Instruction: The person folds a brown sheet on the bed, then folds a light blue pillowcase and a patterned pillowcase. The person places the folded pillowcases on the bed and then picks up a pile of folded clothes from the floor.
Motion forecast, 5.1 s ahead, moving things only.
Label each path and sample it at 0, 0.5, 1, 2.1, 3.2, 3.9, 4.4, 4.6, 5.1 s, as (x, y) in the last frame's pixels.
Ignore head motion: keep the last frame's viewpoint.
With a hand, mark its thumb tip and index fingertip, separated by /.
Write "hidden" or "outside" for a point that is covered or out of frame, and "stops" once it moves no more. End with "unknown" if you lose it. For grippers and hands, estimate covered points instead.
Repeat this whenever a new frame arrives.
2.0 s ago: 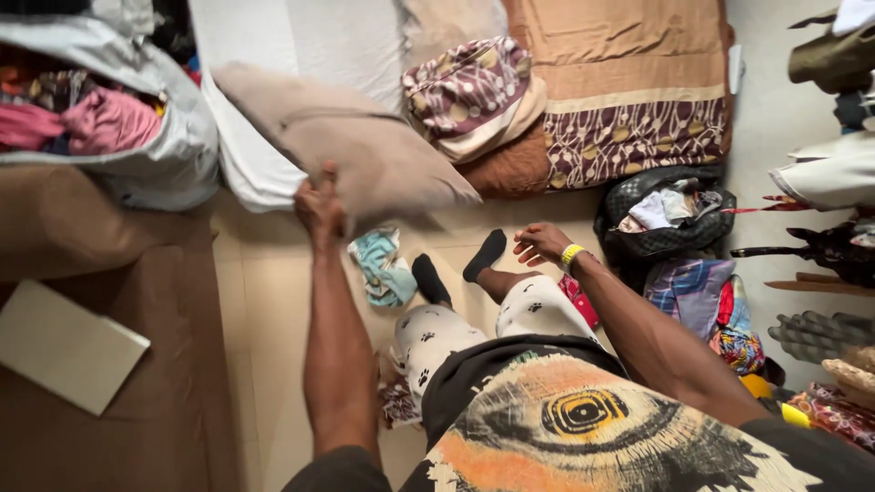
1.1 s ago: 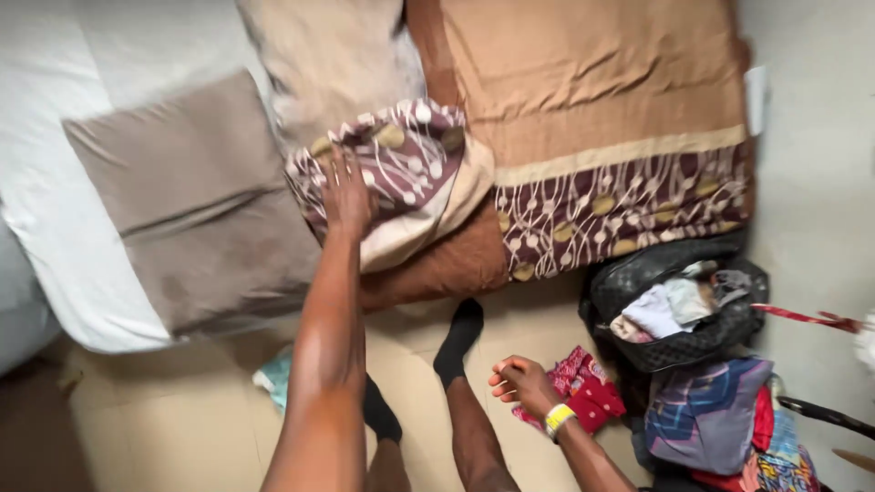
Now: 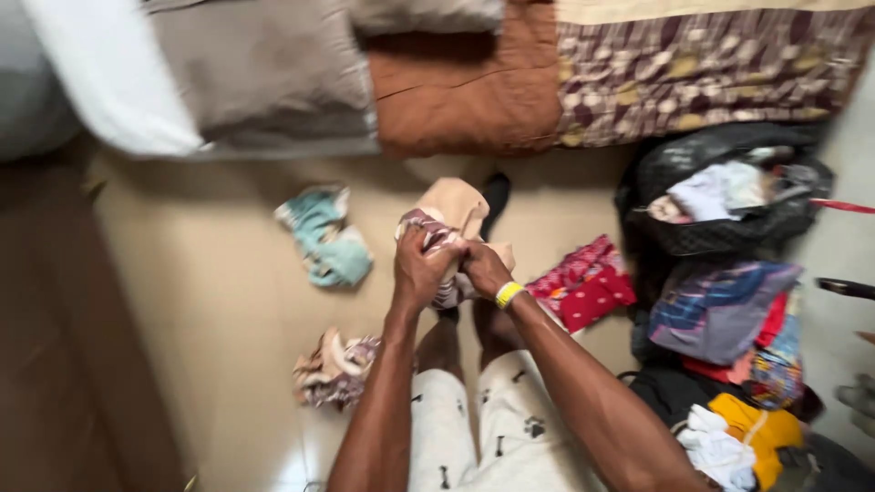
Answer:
maroon and beige patterned pillowcase: (446, 230) (307, 344) (320, 245) stops
light blue plaid pillowcase: (785, 335) (785, 335) (785, 335) (785, 335) (781, 331) (716, 323) (673, 334) (663, 316) (648, 180)
left hand: (458, 239)/(450, 234) (352, 313)/(331, 299) (480, 343)/(473, 321) (726, 400)/(735, 367) (710, 352)/(714, 336) (705, 338)/(698, 329) (653, 329)/(654, 328) (637, 315)/(631, 304) (628, 227)/(603, 191)
right hand: (461, 262)/(450, 244) (407, 321)/(408, 311) (491, 325)/(493, 309) (718, 385)/(731, 379) (749, 348)/(768, 346) (691, 356)/(697, 348) (674, 343)/(665, 334) (665, 323)/(658, 313) (691, 207)/(689, 189)

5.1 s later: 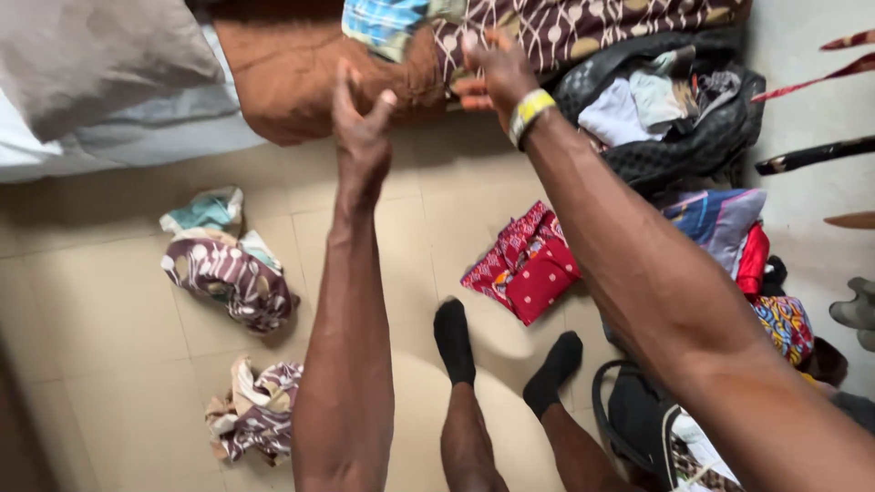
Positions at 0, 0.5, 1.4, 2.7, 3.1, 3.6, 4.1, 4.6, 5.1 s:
folded purple and blue sheet: (716, 225) (716, 225) (709, 217) (749, 250) (693, 231) (693, 220) (687, 219) (669, 197) (686, 200)
multicolored swirl-print and peach cloth: (782, 328) (782, 328) (782, 328) (782, 328) (782, 328) (735, 260) (760, 255) (747, 212) (754, 205)
left hand: (392, 100)/(345, 62) (503, 272)/(501, 253) (632, 263)/(623, 238) (715, 280)/(685, 250) (618, 263)/(616, 264) (645, 206)/(639, 198) (634, 238)/(610, 207) (619, 240)/(624, 239) (651, 243)/(636, 230)
right hand: (467, 47)/(477, 35) (538, 257)/(534, 262) (647, 268)/(684, 238) (720, 294)/(732, 290) (647, 298)/(653, 283) (714, 306)/(730, 284) (768, 295)/(785, 285) (633, 245)/(667, 221) (719, 252)/(720, 246)

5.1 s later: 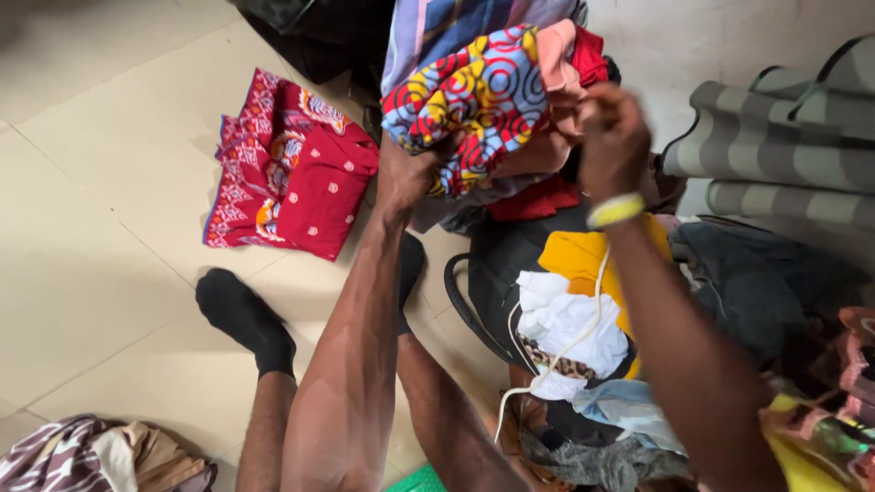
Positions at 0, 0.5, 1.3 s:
folded purple and blue sheet: (444, 34) (471, 42) (309, 184)
multicolored swirl-print and peach cloth: (476, 104) (487, 141) (326, 264)
left hand: (456, 135)/(433, 109) (437, 161)/(439, 145) (282, 283)/(285, 273)
right hand: (581, 102)/(582, 88) (526, 133)/(551, 84) (407, 244)/(407, 238)

